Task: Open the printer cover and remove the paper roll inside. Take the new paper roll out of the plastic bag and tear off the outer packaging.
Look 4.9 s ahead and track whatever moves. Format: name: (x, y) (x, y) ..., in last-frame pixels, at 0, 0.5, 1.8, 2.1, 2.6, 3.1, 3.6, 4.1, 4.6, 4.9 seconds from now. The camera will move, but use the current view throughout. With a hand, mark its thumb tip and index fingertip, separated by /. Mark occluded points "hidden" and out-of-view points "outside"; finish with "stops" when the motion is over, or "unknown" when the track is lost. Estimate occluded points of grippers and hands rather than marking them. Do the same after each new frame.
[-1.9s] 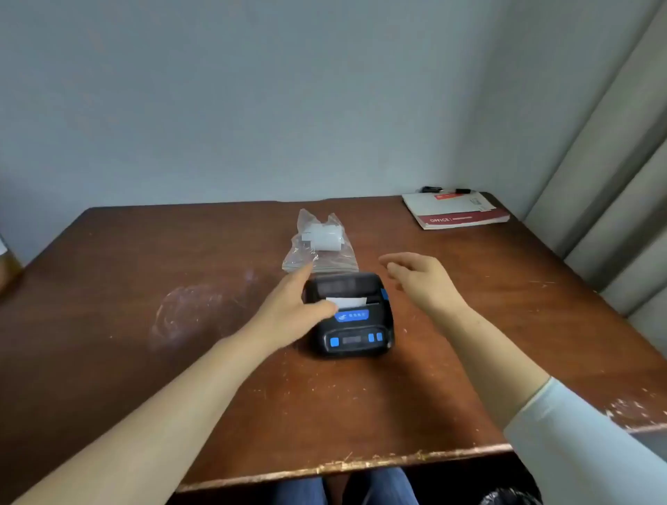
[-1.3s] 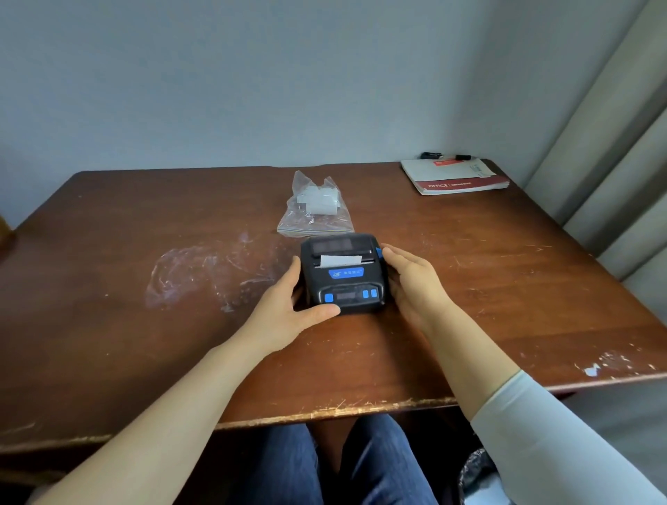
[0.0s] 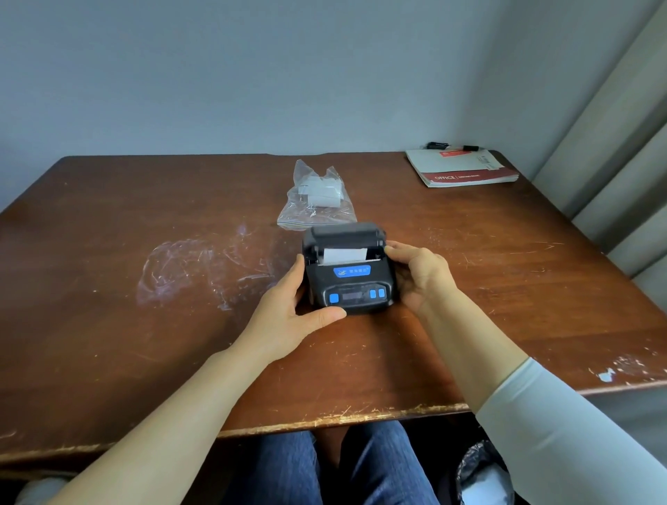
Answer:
loosely curled white paper roll: (345, 255) (345, 255) (413, 211) (425, 227) (418, 222) stops
white paper roll with blue-edged sticker: (323, 192) (323, 192) (323, 192) (323, 192) (323, 192) (323, 192) (323, 191) (271, 134) (233, 228) (241, 270)
clear plastic zip bag: (317, 200) (317, 200) (317, 200) (317, 200) (317, 200) (317, 200) (315, 178) (283, 136) (218, 247) (209, 304)
left hand: (343, 310)/(312, 243) (344, 309)/(313, 244) (307, 236)/(315, 213) (300, 227)/(310, 202) (272, 200)/(288, 186) (313, 189)/(307, 161) (328, 189)/(327, 168) (285, 139)/(270, 127) (245, 218)/(248, 227) (240, 258)/(227, 249)
right hand: (382, 255)/(377, 248) (383, 253)/(379, 246) (438, 206)/(436, 200) (441, 212)/(442, 216) (418, 172)/(421, 167) (354, 169)/(344, 169) (348, 182)/(331, 181) (307, 134)/(318, 144) (279, 233)/(277, 234) (267, 260)/(278, 259)

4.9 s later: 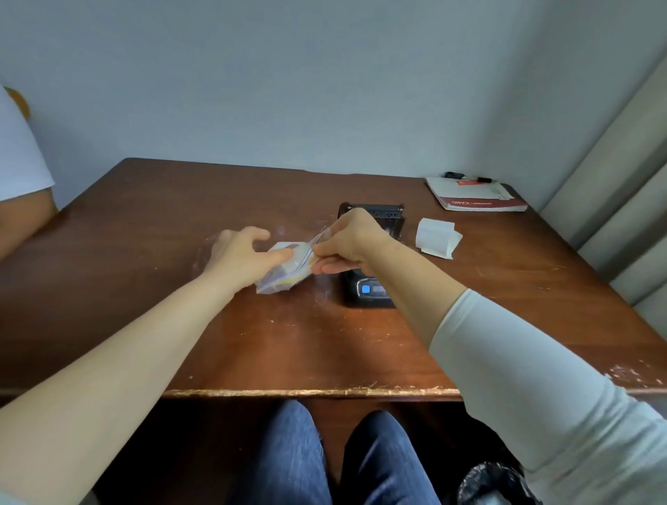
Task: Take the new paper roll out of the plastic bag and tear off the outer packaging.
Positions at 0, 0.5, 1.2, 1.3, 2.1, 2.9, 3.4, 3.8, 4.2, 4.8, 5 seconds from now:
white paper roll with blue-edged sticker: (289, 258) (298, 266) (306, 258) (309, 261) (343, 219) (357, 212) (372, 206) (386, 195) (398, 191) (391, 194) (389, 202)
clear plastic zip bag: (288, 266) (298, 265) (311, 271) (314, 274) (354, 220) (361, 212) (361, 212) (360, 206) (340, 205) (299, 252) (298, 253)
left hand: (288, 248)/(275, 242) (301, 242)/(309, 240) (311, 259)/(299, 231) (315, 262)/(304, 241) (336, 206)/(337, 210) (342, 203)/(340, 208) (350, 192)/(350, 200) (337, 209)/(334, 202) (302, 201)/(302, 191) (269, 244)/(273, 235) (280, 217)/(268, 182)
right hand: (313, 251)/(319, 252) (332, 249)/(335, 249) (347, 251)/(334, 243) (349, 256)/(333, 243) (376, 227)/(358, 209) (386, 229)/(371, 200) (354, 232)/(371, 200) (367, 217)/(377, 199) (386, 198)/(393, 190) (392, 196)/(387, 196) (387, 211)/(386, 195)

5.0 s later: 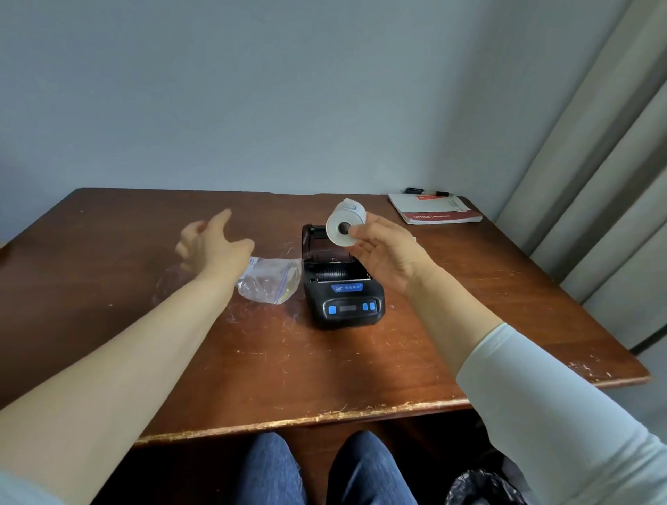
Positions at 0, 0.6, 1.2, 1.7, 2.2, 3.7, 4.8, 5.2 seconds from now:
white paper roll with blue-edged sticker: (346, 224) (371, 229) (417, 266) (443, 278) (437, 283) (436, 276) (419, 256) (413, 247)
left hand: (242, 243)/(228, 208) (383, 251)/(382, 228) (430, 289)/(409, 245) (452, 292)/(446, 269) (456, 300)/(431, 267) (442, 269)/(435, 270) (429, 266)/(416, 252) (436, 263)/(422, 248)
right hand: (346, 232)/(345, 217) (382, 263)/(378, 213) (437, 273)/(436, 261) (451, 283)/(450, 265) (451, 284)/(445, 277) (448, 255)/(444, 252) (445, 260)/(462, 253) (449, 257)/(463, 236)

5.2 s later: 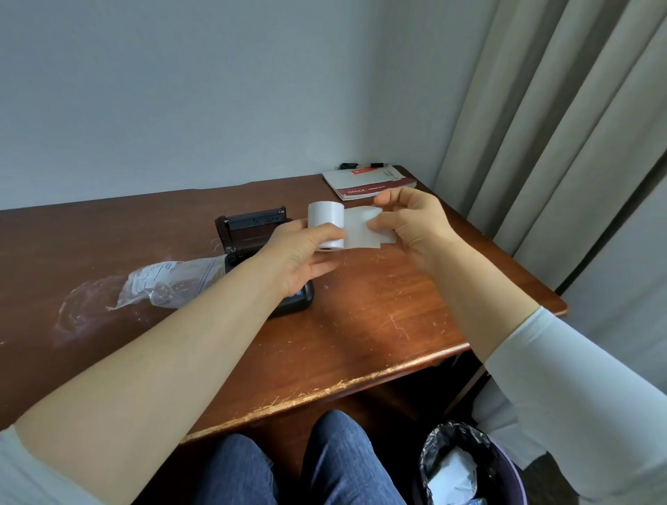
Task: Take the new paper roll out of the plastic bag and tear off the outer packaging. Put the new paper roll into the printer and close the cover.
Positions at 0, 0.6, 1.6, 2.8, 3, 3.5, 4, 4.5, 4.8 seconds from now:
white paper roll with blue-edged sticker: (326, 224) (300, 229) (265, 230) (266, 259) (266, 260) (266, 258) (267, 252) (265, 255) (275, 258)
left hand: (350, 236)/(337, 223) (310, 233)/(306, 223) (260, 241)/(244, 207) (249, 259)/(246, 245) (253, 260)/(245, 227) (258, 262)/(248, 232) (245, 261)/(249, 239) (247, 245)/(252, 241) (247, 250)/(260, 232)
right hand: (365, 228)/(373, 204) (337, 228)/(347, 217) (287, 243)/(282, 219) (298, 255)/(272, 244) (293, 258)/(277, 245) (283, 233)/(276, 231) (294, 234)/(272, 228) (276, 229)/(271, 235) (287, 252)/(275, 242)

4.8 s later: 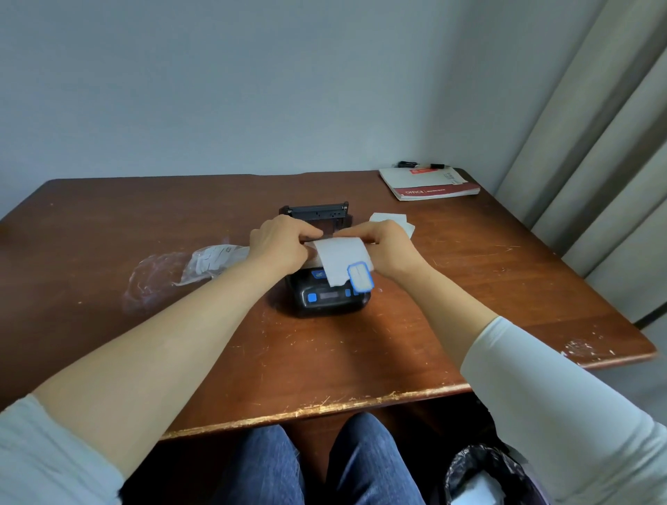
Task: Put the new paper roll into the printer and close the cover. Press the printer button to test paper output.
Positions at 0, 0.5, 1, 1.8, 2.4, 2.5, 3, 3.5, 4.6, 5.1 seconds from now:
white paper roll with blue-edged sticker: (333, 254) (332, 261) (332, 265) stops
left hand: (307, 243)/(320, 226) (307, 254)/(324, 252) (319, 269)/(327, 255) (302, 237)/(291, 225) (302, 247)/(293, 228) (302, 244)/(295, 230) (305, 247)/(296, 249) (306, 248)/(299, 251) (318, 300)/(311, 263) (316, 296)/(310, 260)
right hand: (348, 250)/(336, 238) (378, 225)/(348, 217) (343, 221)/(330, 213) (345, 235)/(338, 229) (343, 244)/(348, 229) (343, 244)/(350, 231) (341, 246)/(350, 245) (340, 247)/(351, 245) (372, 245)/(343, 254) (370, 243)/(341, 254)

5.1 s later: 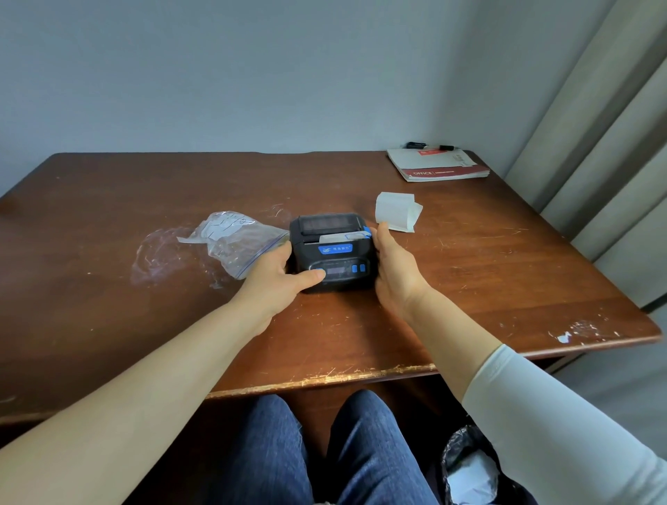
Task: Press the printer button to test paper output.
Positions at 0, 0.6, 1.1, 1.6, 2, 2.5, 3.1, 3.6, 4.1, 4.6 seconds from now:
left hand: (323, 271)/(318, 236) (324, 271)/(318, 239) (324, 269)/(319, 239) (324, 270)/(321, 241) (324, 270)/(320, 242) (324, 270)/(319, 241) (324, 269)/(320, 241) (325, 269)/(321, 241) (324, 270)/(321, 243) (271, 261)/(257, 220)

